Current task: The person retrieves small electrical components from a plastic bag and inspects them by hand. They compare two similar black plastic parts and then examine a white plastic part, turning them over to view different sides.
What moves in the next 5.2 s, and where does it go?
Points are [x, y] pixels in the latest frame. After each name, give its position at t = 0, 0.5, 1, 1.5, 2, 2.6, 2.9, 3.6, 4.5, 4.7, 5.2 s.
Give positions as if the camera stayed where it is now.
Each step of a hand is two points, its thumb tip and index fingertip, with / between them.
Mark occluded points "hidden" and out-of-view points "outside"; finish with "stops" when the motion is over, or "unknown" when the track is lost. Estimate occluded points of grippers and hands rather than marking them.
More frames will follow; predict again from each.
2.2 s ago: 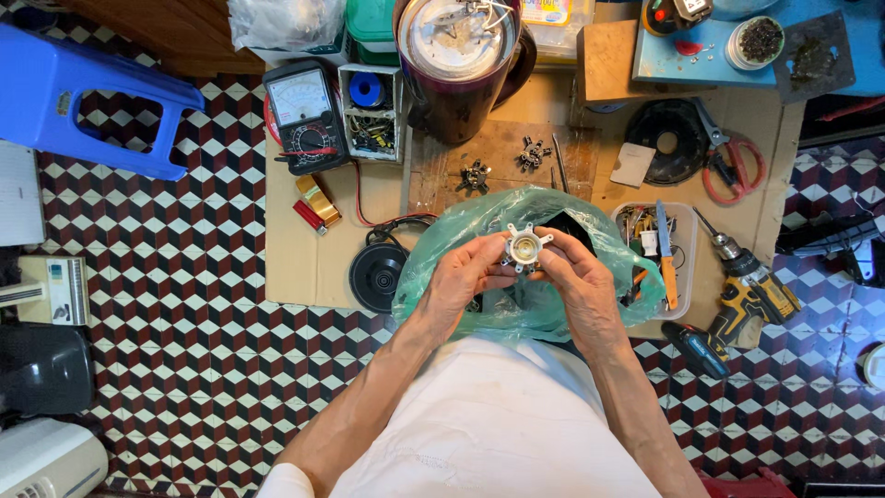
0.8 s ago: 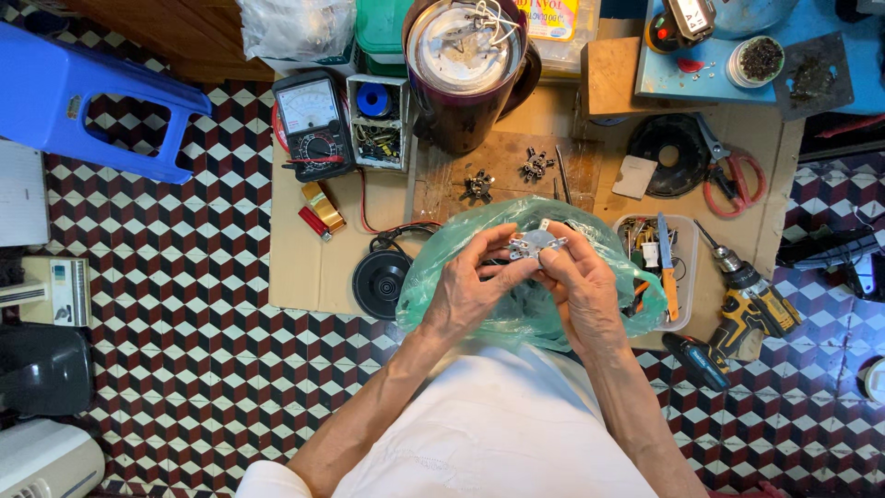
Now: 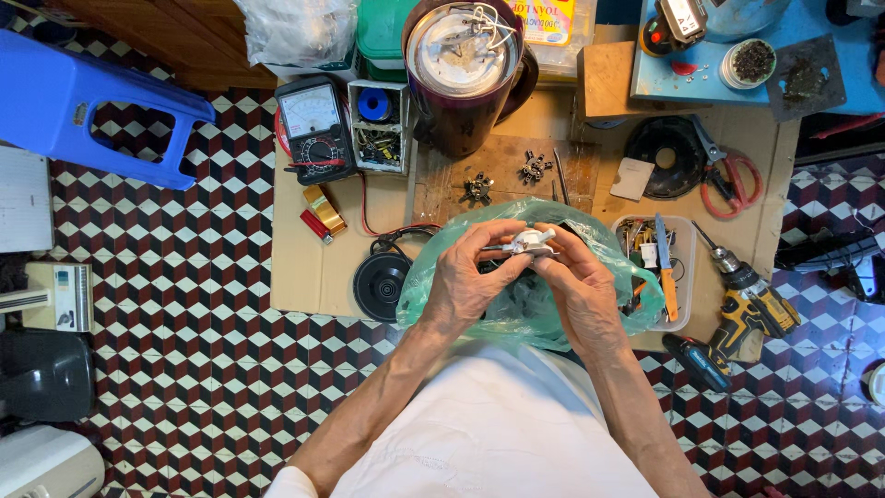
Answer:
white plastic kettle connector: [530, 243] [533, 248] [561, 173] [577, 80] [580, 73] [589, 73] [591, 76] [583, 84] [576, 85] [582, 83] [580, 91]
left hand: [527, 260]/[520, 226] [529, 264]/[527, 237] [544, 191]/[548, 151] [561, 99]/[557, 61] [568, 98]/[566, 75] [563, 93]/[561, 81] [564, 92]/[562, 81] [555, 100]/[560, 77] [567, 99]/[562, 75] [576, 97]/[573, 67] [566, 110]/[566, 73]
right hand: [543, 263]/[539, 227] [543, 263]/[541, 229] [564, 197]/[573, 157] [579, 107]/[594, 65] [606, 80]/[595, 63] [608, 76]/[608, 50] [610, 78]/[603, 54] [601, 90]/[611, 60] [595, 101]/[601, 71] [600, 97]/[601, 68] [597, 106]/[602, 74]

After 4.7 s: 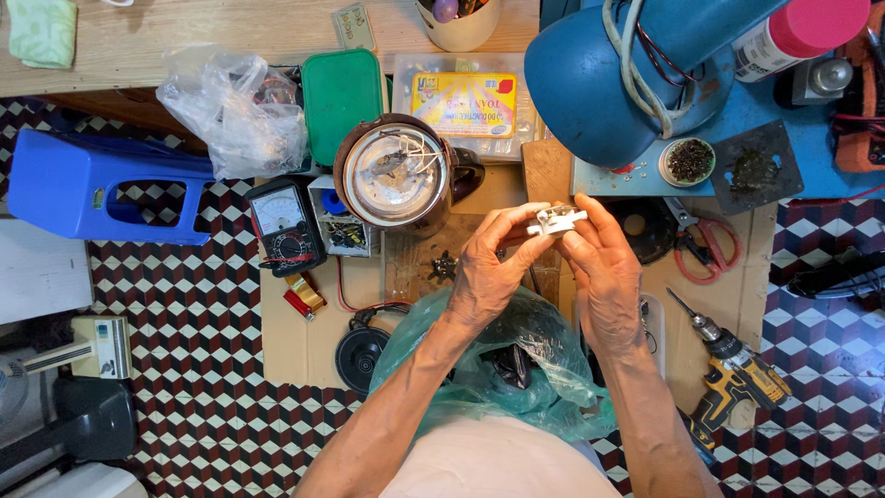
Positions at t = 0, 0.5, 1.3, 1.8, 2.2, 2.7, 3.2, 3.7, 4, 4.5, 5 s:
white plastic kettle connector: [556, 221] [555, 227] [554, 231] [559, 225] [560, 223] [556, 226] [555, 229] [556, 230] [556, 230] [553, 241] [549, 233]
left hand: [548, 241]/[545, 207] [541, 247]/[540, 208] [539, 247]/[539, 212] [542, 244]/[542, 206] [543, 245]/[542, 206] [530, 235]/[540, 203] [525, 231]/[539, 208] stops
right hand: [574, 238]/[579, 196] [572, 244]/[578, 207] [569, 252]/[579, 216] [565, 249]/[590, 205] [563, 247]/[592, 203] [556, 257]/[583, 225] [553, 261]/[579, 229] [559, 253]/[585, 215] [561, 256]/[585, 216] [550, 261]/[563, 226] [542, 257]/[559, 219]

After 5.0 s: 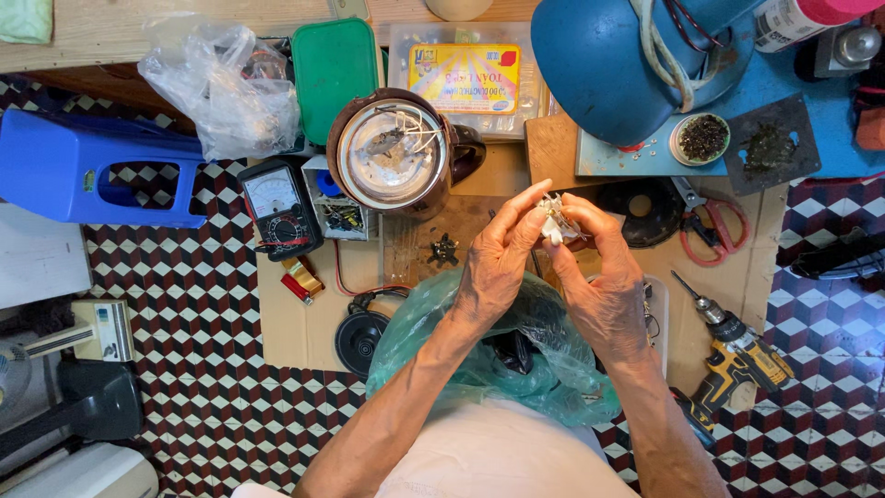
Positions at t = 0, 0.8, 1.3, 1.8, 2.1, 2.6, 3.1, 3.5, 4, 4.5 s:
white plastic kettle connector: [556, 220] [561, 189] [562, 186] [564, 181] [566, 178] [567, 177] [554, 180] [552, 179] stops
left hand: [538, 215]/[547, 184] [543, 201]/[538, 166] [535, 193]/[542, 163] [538, 183]/[547, 160] [541, 185]/[547, 155] [542, 184]/[547, 149] [530, 186]/[534, 150] stops
right hand: [549, 244]/[567, 205] [553, 216]/[574, 172] [547, 210]/[569, 168] [553, 203]/[573, 163] [552, 202]/[575, 161] [548, 201]/[578, 160] [537, 202]/[567, 166] stops

